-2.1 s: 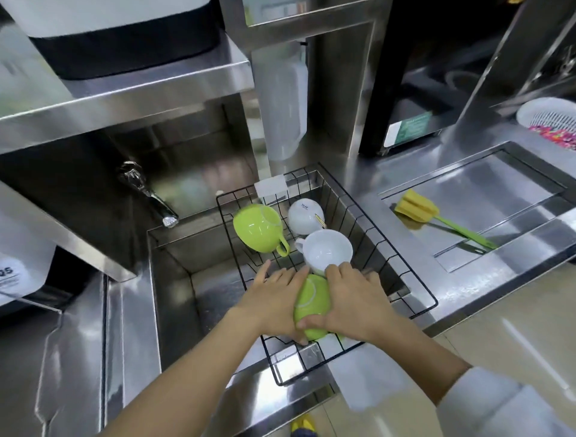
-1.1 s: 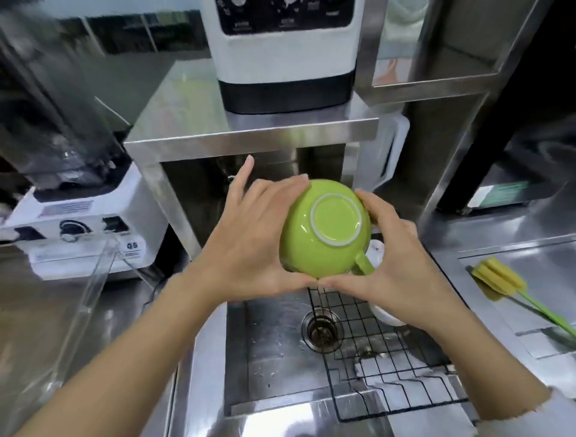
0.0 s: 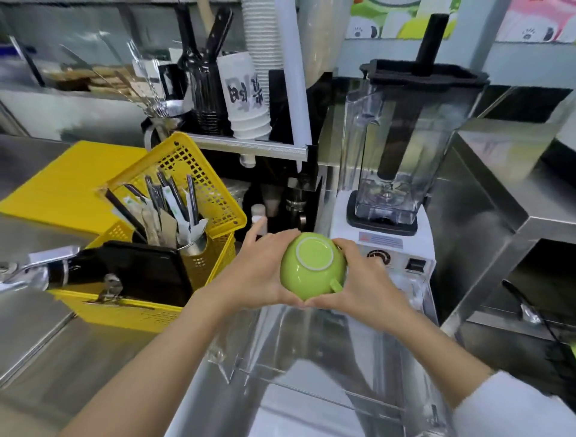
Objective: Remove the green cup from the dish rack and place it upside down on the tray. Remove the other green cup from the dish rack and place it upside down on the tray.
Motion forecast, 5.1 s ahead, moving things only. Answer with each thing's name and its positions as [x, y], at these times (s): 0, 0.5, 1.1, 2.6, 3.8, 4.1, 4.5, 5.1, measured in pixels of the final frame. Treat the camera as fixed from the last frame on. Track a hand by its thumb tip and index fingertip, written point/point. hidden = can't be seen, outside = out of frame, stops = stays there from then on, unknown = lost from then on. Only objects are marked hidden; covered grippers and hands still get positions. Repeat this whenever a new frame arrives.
green cup: [312, 266] [276, 271] stops
green cup: outside outside outside outside outside [474, 307] [376, 293] [375, 294]
left hand: [310, 306]/[304, 231] [271, 303]/[272, 239] [365, 282]/[356, 230] outside outside/[562, 290] [498, 351]/[436, 275] [398, 335]/[364, 280] [417, 317]/[398, 241]
right hand: [303, 304]/[326, 241] [264, 299]/[293, 257] [368, 287]/[385, 226] outside outside [467, 352]/[486, 269] [367, 320]/[383, 267] [402, 306]/[419, 261]

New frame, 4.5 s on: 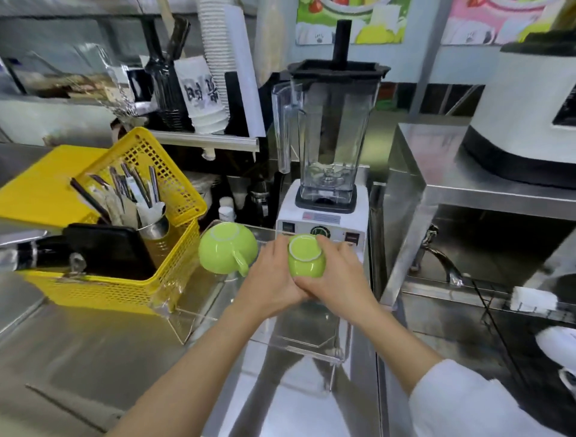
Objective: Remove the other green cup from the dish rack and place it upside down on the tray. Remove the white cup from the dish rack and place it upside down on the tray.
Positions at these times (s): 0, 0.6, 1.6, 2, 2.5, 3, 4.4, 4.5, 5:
plain white cup: outside outside outside outside outside [500, 288] [285, 306] [286, 311] [280, 301]
left hand: [320, 290]/[296, 247] [335, 273]/[321, 211] outside outside/[570, 368] [567, 357]/outside [495, 275]/[463, 263] [278, 274]/[270, 269] [286, 266]/[276, 256] [483, 303]/[468, 261]
right hand: [293, 278]/[312, 235] [318, 262]/[341, 229] outside outside outside [500, 310]/[510, 276] [264, 333]/[279, 284] [274, 332]/[284, 278] [462, 313]/[480, 262]

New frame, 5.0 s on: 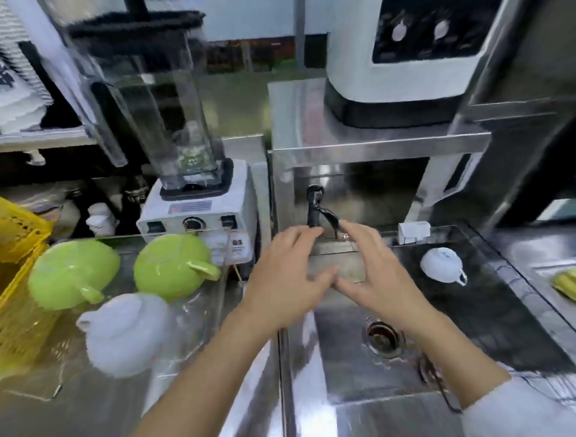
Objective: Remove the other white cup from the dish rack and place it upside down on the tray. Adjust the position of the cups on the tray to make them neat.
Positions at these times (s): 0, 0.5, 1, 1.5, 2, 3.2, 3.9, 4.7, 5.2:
small white cup with gold handle and logo: [442, 265] [442, 265] [436, 263] [464, 230] [320, 226] outside outside outside outside
left hand: [338, 261]/[324, 222] [445, 266]/[431, 237] [432, 287]/[430, 246] [475, 259]/[465, 216] [328, 274]/[321, 209] [34, 375]/outside [19, 362]/[1, 303] [169, 255]/[179, 224] [118, 236]/[125, 218]
right hand: [326, 275]/[336, 219] [445, 273]/[470, 244] [432, 272]/[448, 245] [452, 247]/[460, 216] [300, 261]/[319, 207] outside/[2, 287] outside/[4, 291] [213, 271]/[217, 257] [193, 242]/[200, 222]

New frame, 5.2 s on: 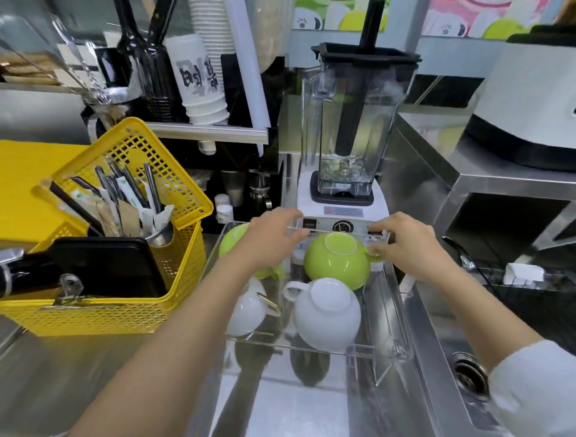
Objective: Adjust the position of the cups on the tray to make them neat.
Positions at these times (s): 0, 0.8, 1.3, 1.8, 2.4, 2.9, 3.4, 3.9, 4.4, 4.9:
green cup: [239, 245] [254, 251] stops
plain white cup: [327, 314] [327, 314] [327, 314] [329, 315] [328, 297] [339, 272] [332, 261] [345, 300] [346, 313] [342, 314]
left hand: [307, 226]/[302, 211] [256, 239]/[247, 219] [252, 238]/[246, 223] [339, 332]/[343, 284] [342, 333]/[336, 271] [359, 307]/[338, 222] [336, 230]/[341, 249] [377, 331]/[348, 271] [376, 335]/[344, 284] [356, 333]/[330, 271]
right hand: [365, 243]/[366, 226] [282, 258]/[287, 252] [288, 242]/[291, 231] [337, 285]/[330, 273] [319, 340]/[317, 259] [338, 303]/[332, 240] [360, 290]/[361, 282] [380, 291]/[377, 288] [375, 308]/[381, 319] [368, 336]/[374, 331]

